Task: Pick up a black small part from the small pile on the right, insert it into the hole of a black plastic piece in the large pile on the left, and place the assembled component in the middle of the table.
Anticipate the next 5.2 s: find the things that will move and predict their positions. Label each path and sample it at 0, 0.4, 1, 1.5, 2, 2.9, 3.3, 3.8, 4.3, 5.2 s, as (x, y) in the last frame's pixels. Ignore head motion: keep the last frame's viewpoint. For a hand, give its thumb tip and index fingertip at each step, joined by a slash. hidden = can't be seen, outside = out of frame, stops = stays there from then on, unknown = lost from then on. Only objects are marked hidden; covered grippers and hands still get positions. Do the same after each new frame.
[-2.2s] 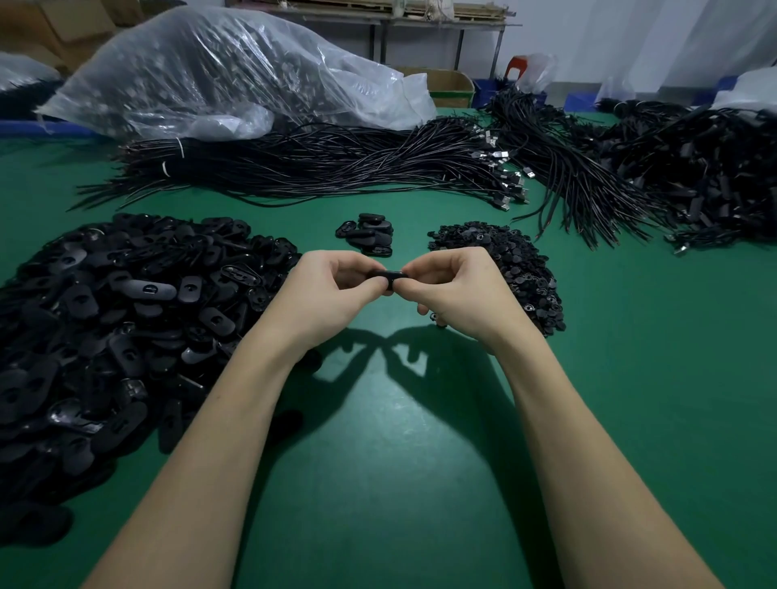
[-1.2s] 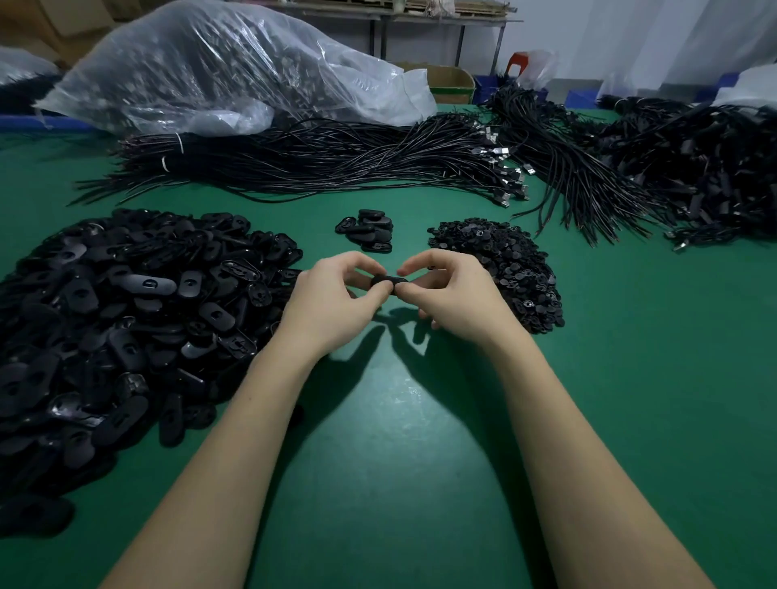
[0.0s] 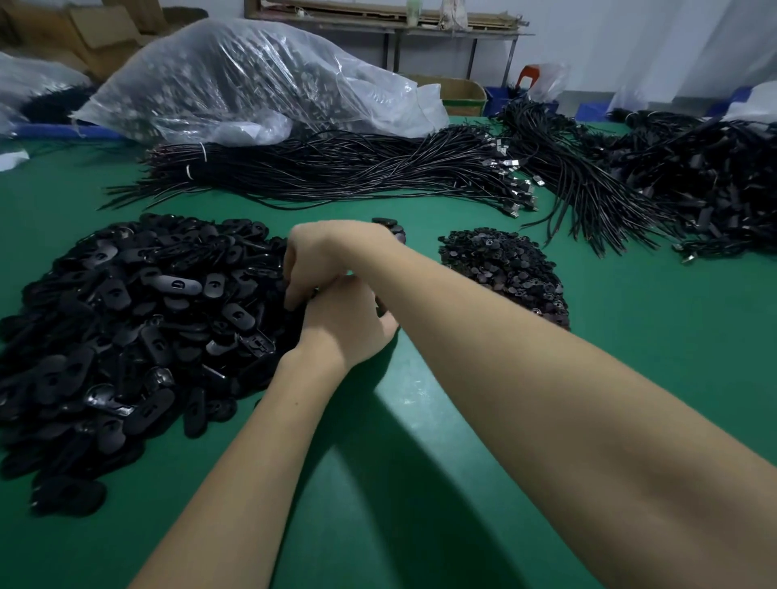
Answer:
black oval plastic piece: hidden hidden (422, 281) (426, 298) (416, 296) (412, 303) stops
small black round button: hidden hidden hidden hidden hidden (473, 276) (442, 274) (432, 290) (433, 290) hidden
left hand: (388, 303)/(372, 298) (383, 306)/(370, 300) (397, 293)/(389, 290) (433, 315)/(415, 298) (416, 311)/(429, 283) (407, 310)/(406, 291) (413, 309)/(409, 291) (415, 309)/(411, 291) (415, 308)/(410, 291) (419, 311)/(414, 298)
right hand: (283, 301)/(292, 286) (299, 255)/(285, 254) (435, 292)/(432, 283) (437, 288)/(425, 280) (424, 296)/(428, 265) (479, 284)/(471, 269) (448, 285)/(444, 273) (433, 300)/(436, 278) (439, 302)/(438, 275) (423, 307)/(431, 291)

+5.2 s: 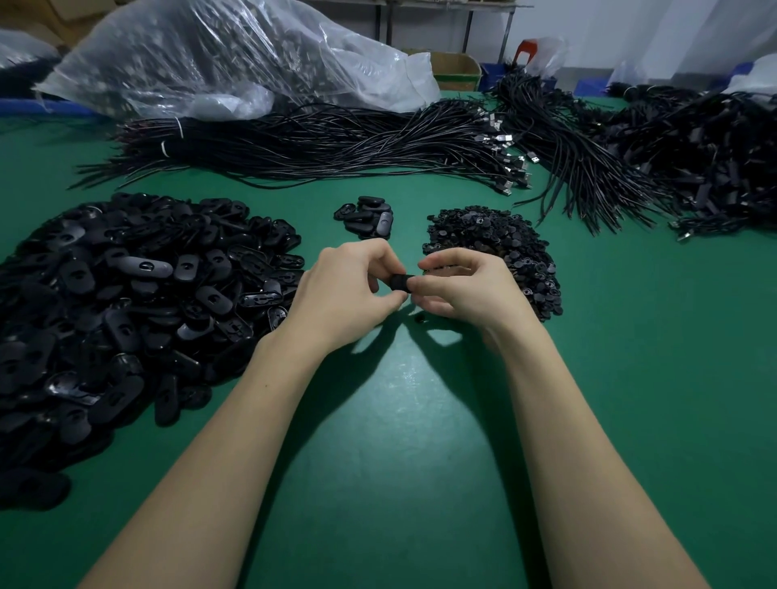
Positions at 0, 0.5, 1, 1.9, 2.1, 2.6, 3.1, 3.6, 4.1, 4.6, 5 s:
black oval plastic piece: (402, 283) (401, 274) (399, 273) (400, 278) (400, 280) (398, 281) (396, 285) (398, 281) (379, 211) hidden hidden
left hand: (405, 292)/(400, 279) (403, 275)/(406, 267) (403, 272)/(402, 265) (398, 281)/(400, 276) (399, 282)/(401, 279) (393, 286)/(396, 281) (393, 291)/(398, 288) (397, 276)/(390, 261) (394, 281)/(386, 283) (389, 290)/(384, 286) (382, 284)/(371, 286)
right hand: (409, 287)/(417, 271) (408, 277)/(413, 272) (413, 278)/(413, 271) (408, 283)/(412, 278) (407, 285)/(411, 281) (406, 289)/(410, 285) (404, 293)/(408, 290) (414, 287)/(409, 274) (387, 210)/(386, 206) (317, 245)/(312, 246) (289, 273)/(299, 255)

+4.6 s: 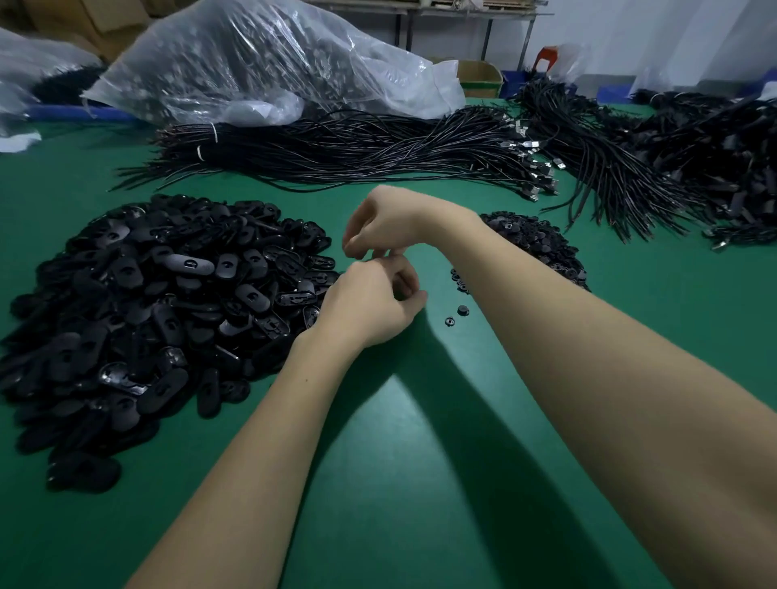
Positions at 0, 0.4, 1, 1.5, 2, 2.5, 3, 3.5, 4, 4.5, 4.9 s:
black oval plastic piece: hidden hidden (448, 271) (445, 282) (443, 278) (426, 271) (426, 272) (429, 271) (438, 268) (441, 268) (437, 262)
small black round button: (449, 321) (449, 321) (449, 321) (449, 321) (449, 321) (449, 321) (448, 306) (449, 264) (446, 264) hidden hidden
left hand: (420, 293)/(415, 289) (413, 288)/(403, 289) (425, 282)/(412, 257) (444, 277)/(443, 265) (444, 286)/(450, 267) (433, 272)/(428, 259) (434, 274)/(427, 262) (430, 276)/(430, 260) (440, 277)/(438, 257) (444, 277)/(443, 260) (444, 273)/(443, 253)
right hand: (349, 248)/(344, 249) (321, 275)/(331, 258) (460, 266)/(455, 259) (456, 276)/(442, 262) (459, 278)/(459, 258) (452, 311)/(449, 306) (450, 302)/(456, 299) (459, 264)/(451, 259) (450, 263)/(450, 262) stops

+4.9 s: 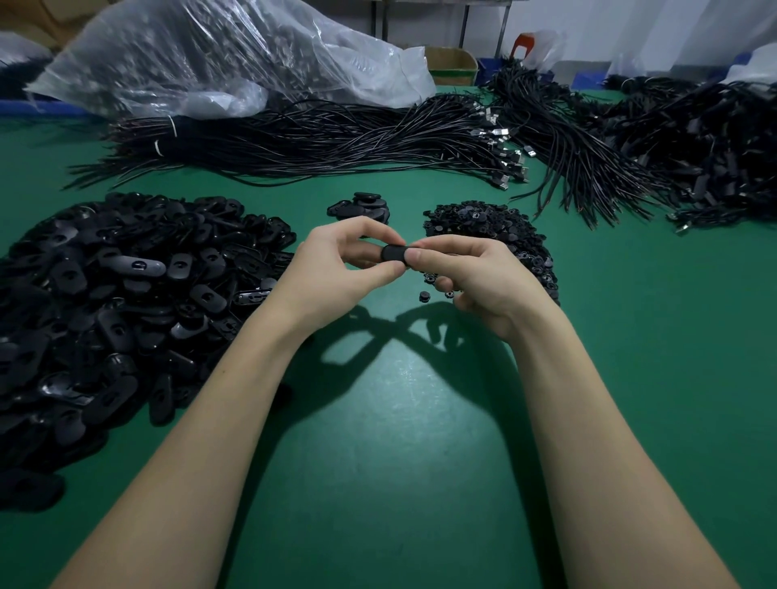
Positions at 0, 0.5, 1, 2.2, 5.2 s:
black oval plastic piece: (398, 254) (399, 260) (395, 266) (384, 268) hidden
left hand: (404, 265)/(403, 245) (397, 258)/(399, 253) (389, 269)/(393, 264) (379, 270)/(386, 266) (387, 272)/(382, 268)
right hand: (405, 256)/(409, 253) (409, 259)/(408, 255) (398, 266)/(405, 266) (390, 274)/(396, 277) (355, 213)/(350, 211)

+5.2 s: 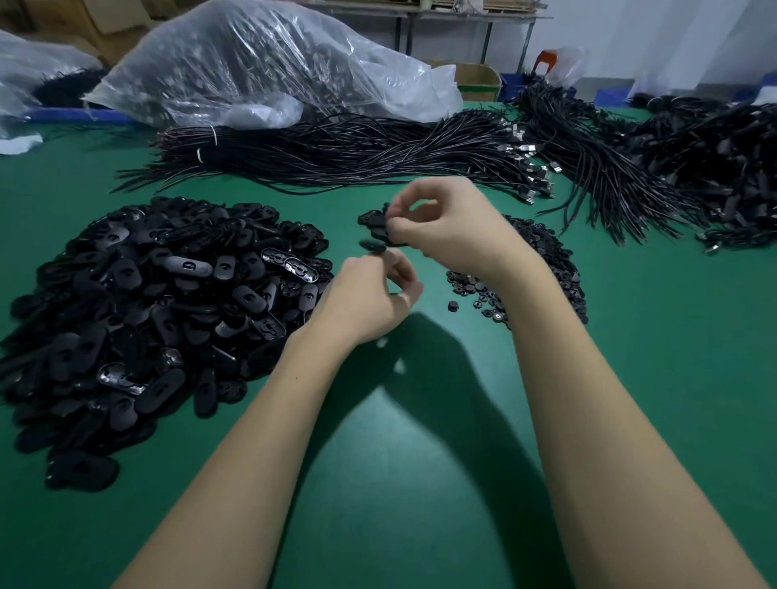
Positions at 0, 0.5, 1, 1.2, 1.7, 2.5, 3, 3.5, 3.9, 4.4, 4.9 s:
black oval plastic piece: (373, 245) (349, 273) (344, 277) (386, 217) (437, 279) (450, 279) (438, 285) (425, 275) (426, 275) (423, 276) (419, 275)
small black round button: (453, 305) (453, 305) (453, 305) (453, 305) (453, 305) (453, 305) (453, 305) (465, 299) (469, 263) (412, 344) (410, 343)
left hand: (418, 280)/(413, 277) (427, 302)/(422, 297) (418, 295)/(407, 301) (429, 298)/(421, 296) (438, 286)/(430, 274) (463, 299)/(446, 278) (438, 278)/(439, 274) (425, 271)/(425, 255) (425, 274)/(425, 258) (422, 275)/(422, 259) (417, 274)/(418, 258)
right hand: (393, 223)/(389, 222) (376, 226)/(366, 231) (353, 259)/(350, 248) (388, 214)/(381, 216) (446, 272)/(452, 268) (466, 269)/(463, 265) (461, 276)/(456, 268) (470, 294)/(467, 292) (472, 271)/(468, 265) (449, 302)/(437, 302) (408, 343)/(410, 335)

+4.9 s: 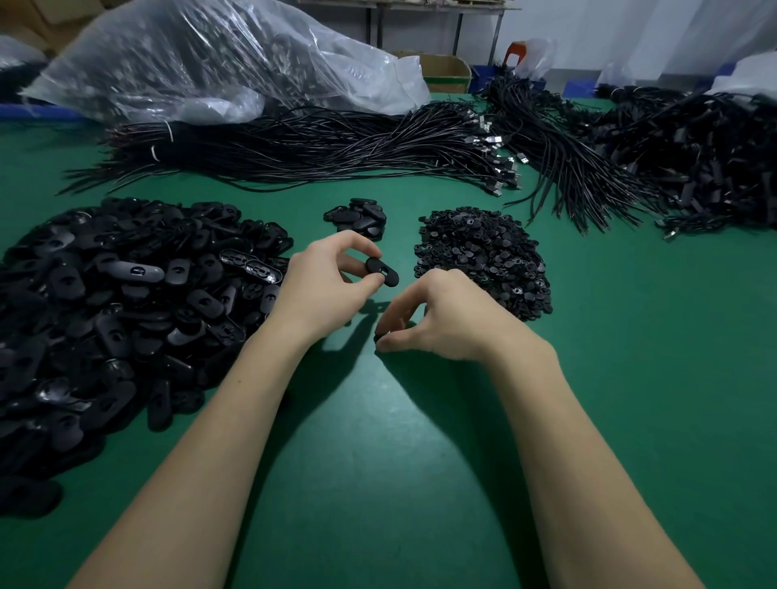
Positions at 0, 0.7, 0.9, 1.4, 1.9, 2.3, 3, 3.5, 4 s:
black oval plastic piece: (382, 272) (402, 267) (403, 268) (408, 270) (415, 262) (411, 269) (403, 272) (398, 280) (394, 281)
left hand: (382, 271)/(382, 254) (407, 278)/(391, 262) (411, 278)/(392, 266) (416, 279)/(398, 268) (403, 261)/(397, 258) (403, 265)/(398, 263) (398, 274)/(396, 267) (392, 283)/(391, 279) (390, 285)/(390, 279)
right hand: (374, 341)/(377, 333) (415, 263)/(415, 263) (415, 265)/(415, 264) (412, 272)/(419, 265) (422, 267)/(420, 261) (417, 270)/(416, 271) (408, 273)/(415, 273) (402, 286)/(408, 282) (400, 287)/(405, 285)

